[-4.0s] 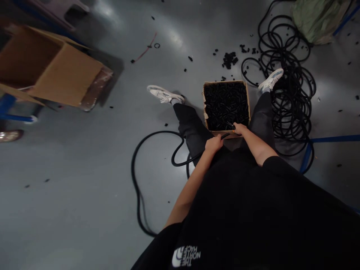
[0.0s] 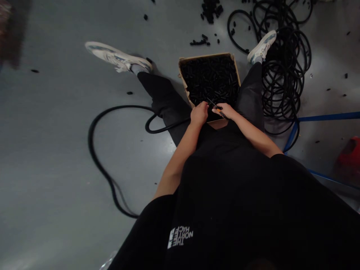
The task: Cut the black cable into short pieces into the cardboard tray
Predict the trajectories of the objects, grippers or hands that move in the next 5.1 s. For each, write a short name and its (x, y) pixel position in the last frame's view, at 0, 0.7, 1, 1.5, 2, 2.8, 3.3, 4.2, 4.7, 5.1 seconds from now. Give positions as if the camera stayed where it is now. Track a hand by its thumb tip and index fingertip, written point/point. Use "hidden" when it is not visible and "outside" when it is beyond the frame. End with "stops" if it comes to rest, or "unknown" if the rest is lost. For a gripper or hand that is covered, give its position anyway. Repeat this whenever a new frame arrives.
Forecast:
long black corrugated cable: (130, 106) (131, 106) (132, 107) (130, 106) (131, 106) (135, 109) (155, 103) (131, 116) stops
black and orange scissors: (216, 107) (215, 110) (218, 111) (219, 105) (216, 111) (218, 106) (224, 115) stops
left hand: (207, 107)/(209, 106) (207, 108)/(205, 103) (209, 109)/(209, 106) (206, 103)/(206, 101) (209, 101)/(209, 99) (206, 101)/(208, 103) (219, 101)/(216, 101) (208, 108)/(210, 108) (211, 109)/(213, 106) (212, 110)/(214, 107)
right hand: (212, 111)/(214, 111) (210, 114)/(212, 113) (208, 110)/(214, 112) (214, 108)/(216, 108) (214, 114)/(214, 109) (214, 109)/(216, 109) (220, 117)/(217, 111) (209, 110)/(218, 114) stops

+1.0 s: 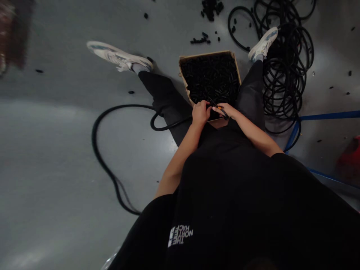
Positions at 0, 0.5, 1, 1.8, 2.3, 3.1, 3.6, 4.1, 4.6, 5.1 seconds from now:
long black corrugated cable: (132, 106) (130, 105) (131, 105) (135, 108) (155, 101) (132, 115) (131, 117) (131, 115) (132, 115) (134, 114)
black and orange scissors: (218, 110) (219, 103) (217, 110) (218, 105) (224, 114) (221, 111) (223, 111) (223, 111) (219, 112) (218, 111)
left hand: (209, 108)/(210, 105) (206, 102)/(206, 100) (209, 99)/(209, 98) (206, 99)/(208, 102) (219, 99)/(216, 99) (209, 107)/(210, 106) (212, 108)/(213, 104) (212, 109)/(214, 106) (206, 102)/(205, 100) (210, 99)/(208, 98)
right hand: (208, 109)/(214, 111) (215, 107)/(217, 107) (214, 112)/(214, 108) (214, 108)/(216, 108) (220, 115)/(218, 110) (209, 109)/(219, 113) (209, 106)/(219, 110) (209, 108)/(219, 111) (217, 115)/(217, 113) (215, 114)/(214, 110)

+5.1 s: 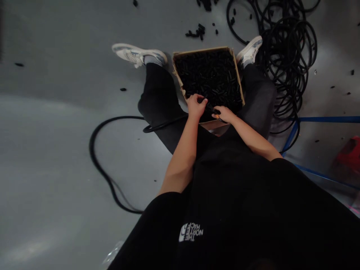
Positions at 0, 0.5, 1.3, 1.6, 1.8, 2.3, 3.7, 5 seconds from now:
long black corrugated cable: (125, 117) (119, 114) (121, 136) (121, 136) (121, 136) (123, 135) stops
left hand: (207, 100)/(205, 98) (206, 113)/(204, 109) (207, 109)/(208, 107) (210, 110)/(211, 107) (210, 108)/(212, 105) (208, 107)/(207, 103) (205, 107)/(202, 103) (208, 106)/(210, 102)

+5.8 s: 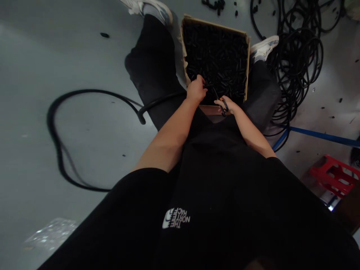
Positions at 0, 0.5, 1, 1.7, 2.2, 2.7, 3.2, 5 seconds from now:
left hand: (211, 90)/(207, 80) (213, 94)/(212, 87) (217, 93)/(211, 88) (212, 94)/(206, 83) (215, 94)/(213, 87) (215, 93)/(213, 88) (211, 92)/(208, 85) (214, 91)/(209, 87)

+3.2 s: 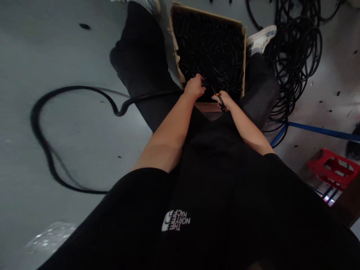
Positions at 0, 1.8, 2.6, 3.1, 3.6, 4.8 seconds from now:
long black corrugated cable: (84, 88) (79, 88) (79, 86) (79, 90) (78, 94) (62, 89)
left hand: (206, 87)/(203, 80) (210, 86)/(204, 83) (212, 90)/(206, 79) (210, 88)/(208, 83) (210, 88)/(207, 85) (210, 91)/(210, 92)
right hand: (209, 98)/(215, 95) (209, 94)/(216, 92) (207, 95)/(217, 94) (205, 87)/(215, 91) (210, 93)/(215, 93) (209, 98)/(215, 96)

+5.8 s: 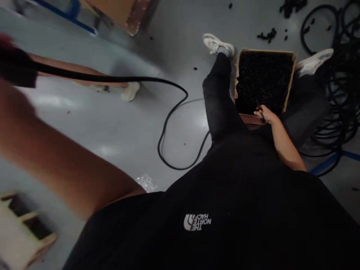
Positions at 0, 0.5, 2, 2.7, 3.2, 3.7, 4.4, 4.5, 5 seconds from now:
long black corrugated cable: hidden hidden (203, 112) (203, 112) (201, 113) (206, 113) (214, 113) (218, 112) (214, 112)
black and orange scissors: (260, 112) (263, 114) (268, 116) (268, 123) (266, 119) (262, 118) (254, 126) stops
right hand: (254, 113)/(256, 110) (255, 118)/(259, 109) (267, 121)/(267, 115) (262, 135)/(263, 114) (260, 130)/(263, 114) (258, 129)/(263, 118) (259, 127)/(255, 126) (259, 126)/(254, 130) (258, 131)/(257, 131)

